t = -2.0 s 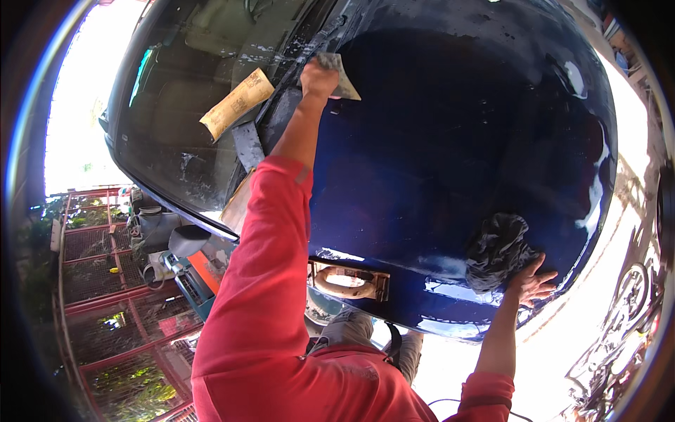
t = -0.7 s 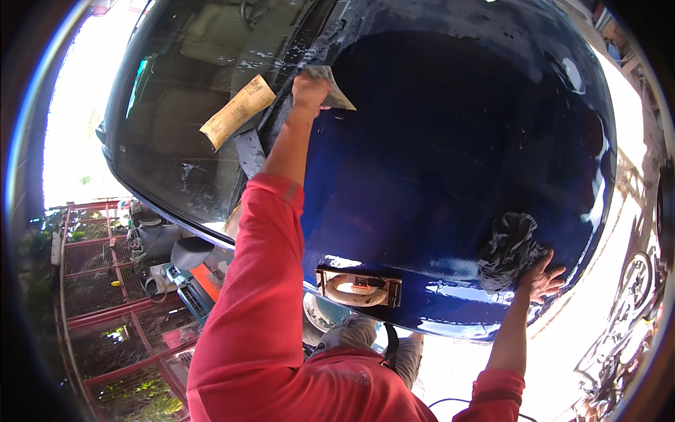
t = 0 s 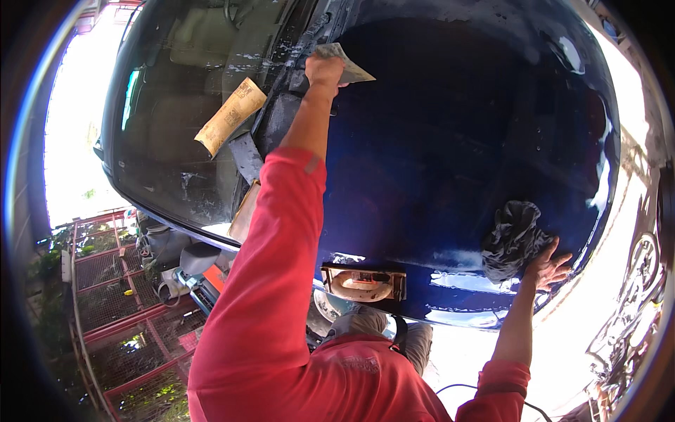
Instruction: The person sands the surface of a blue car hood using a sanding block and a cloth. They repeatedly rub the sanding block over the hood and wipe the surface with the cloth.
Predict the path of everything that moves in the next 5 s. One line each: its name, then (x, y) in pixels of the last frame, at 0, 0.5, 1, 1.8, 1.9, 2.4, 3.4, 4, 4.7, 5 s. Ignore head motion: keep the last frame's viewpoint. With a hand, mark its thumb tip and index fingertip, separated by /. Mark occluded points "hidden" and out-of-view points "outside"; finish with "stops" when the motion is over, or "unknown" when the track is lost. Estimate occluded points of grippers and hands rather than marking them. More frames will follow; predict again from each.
flat gray rectangular scraper sheet: (345, 64) (328, 87) (344, 58) (332, 74) (353, 50) (329, 76) (334, 59) (328, 74) (344, 67) (342, 68)
left hand: (338, 69)/(330, 61) (328, 73)/(323, 65) (339, 64)/(331, 57) (336, 61)/(329, 54) (343, 54)/(336, 49) (329, 64)/(323, 56) (334, 51)/(330, 47) (341, 56)/(337, 48) (348, 54)/(345, 51) (350, 50)/(343, 46)

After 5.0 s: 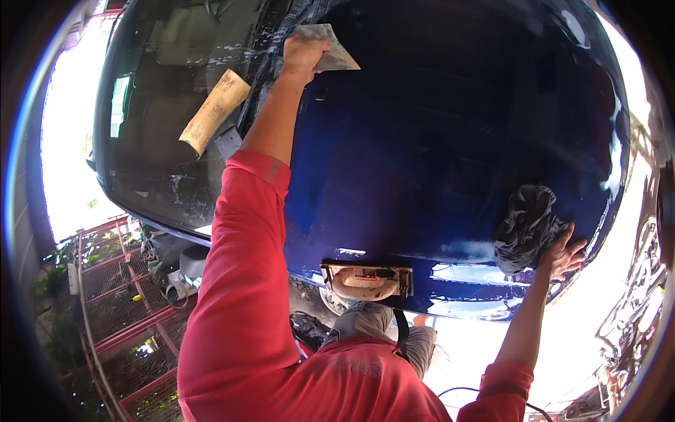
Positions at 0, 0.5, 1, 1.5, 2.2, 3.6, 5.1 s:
flat gray rectangular scraper sheet: (330, 50) (342, 25) (321, 44) (326, 34) (332, 32) (336, 37) (336, 148)
left hand: (337, 29)/(329, 26) (328, 33)/(322, 28) (318, 35)/(313, 33) (325, 26)/(321, 25) (327, 20)/(328, 18) (331, 30)/(328, 27) (342, 142)/(334, 129)

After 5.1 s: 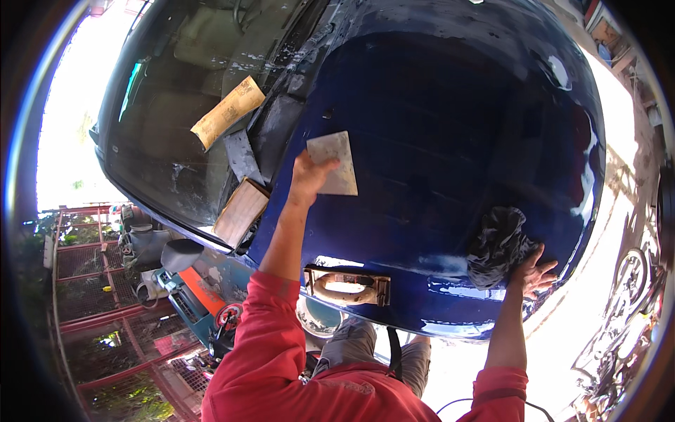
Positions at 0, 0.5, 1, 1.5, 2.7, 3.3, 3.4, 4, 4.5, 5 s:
flat gray rectangular scraper sheet: (333, 164) (370, 88) (360, 89) (404, 81) (401, 125) (295, 207) (283, 212) (447, 228) (319, 181) (308, 179)
dark gray crumpled cloth: (499, 247) (499, 247) (499, 247) (499, 247) (499, 247) (499, 247) (499, 247) (499, 247) (490, 235) (434, 180)
left hand: (340, 158)/(333, 146) (370, 87)/(363, 76) (362, 92)/(356, 79) (410, 75)/(406, 64) (420, 126)/(418, 110) (306, 203)/(297, 193) (295, 206)/(288, 195) (440, 223)/(437, 213) (313, 179)/(304, 170) (301, 175)/(294, 168)

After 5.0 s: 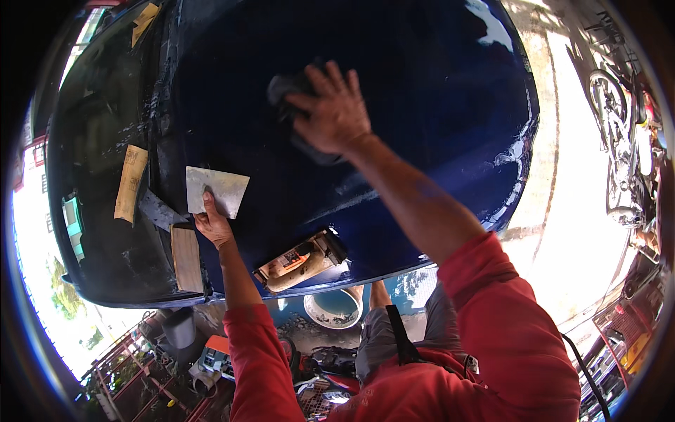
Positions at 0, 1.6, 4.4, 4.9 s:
flat gray rectangular scraper sheet: (216, 192) (237, 186) (274, 335) (194, 141)
dark gray crumpled cloth: (308, 111) (370, 11) (488, 185) (488, 185)
left hand: (204, 192)/(202, 192) (230, 187)/(217, 184) (276, 337)/(272, 332) (190, 137)/(183, 133)
right hand: (300, 117)/(293, 95) (340, 15)/outside (429, 120)/(474, 113) unknown

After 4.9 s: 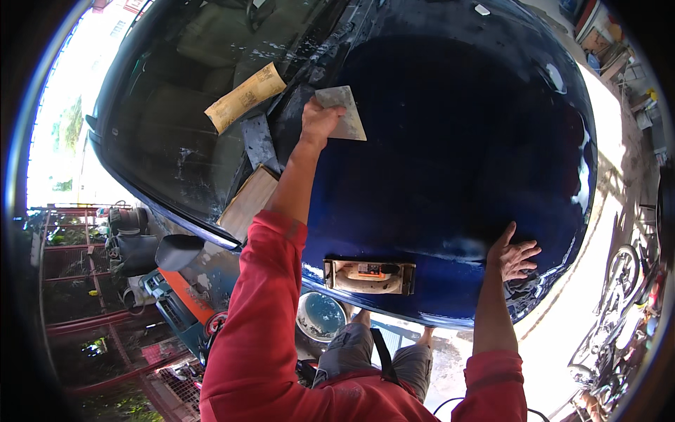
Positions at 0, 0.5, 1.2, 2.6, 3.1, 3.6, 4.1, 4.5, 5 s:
flat gray rectangular scraper sheet: (341, 114) (349, 110) (360, 96) (360, 62) (356, 59) (357, 57) (363, 57) (357, 58) (364, 57)
left hand: (343, 109)/(334, 99) (342, 101)/(338, 88) (350, 93)/(346, 81) (356, 59)/(353, 46) (362, 50)/(362, 39) (357, 47)/(359, 41) (355, 46)/(353, 41) (365, 43)/(370, 39) (357, 42)/(361, 39)

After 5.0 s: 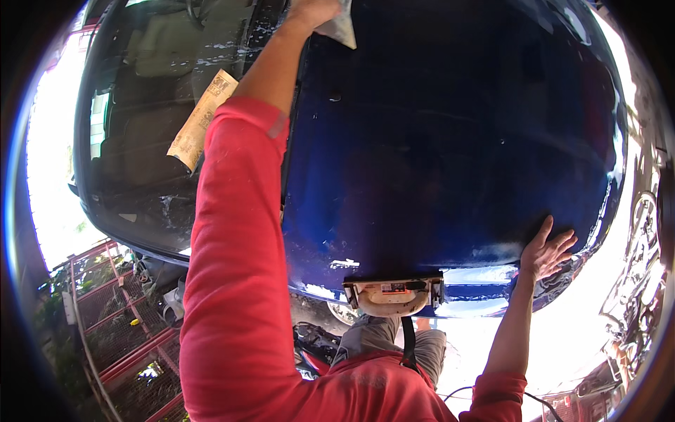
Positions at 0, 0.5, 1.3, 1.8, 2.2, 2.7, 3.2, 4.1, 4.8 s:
flat gray rectangular scraper sheet: (337, 23) (361, 15) (322, 30) (362, 32) (334, 38) (345, 43) (344, 35) (359, 54) (433, 44)
left hand: (323, 7)/(327, 3) outside (341, 18)/(343, 7) (352, 17)/(357, 9) (336, 21)/(341, 13) (339, 27)/(340, 21) (340, 28)/(331, 16) (366, 38)/(358, 23) (410, 43)/(405, 24)

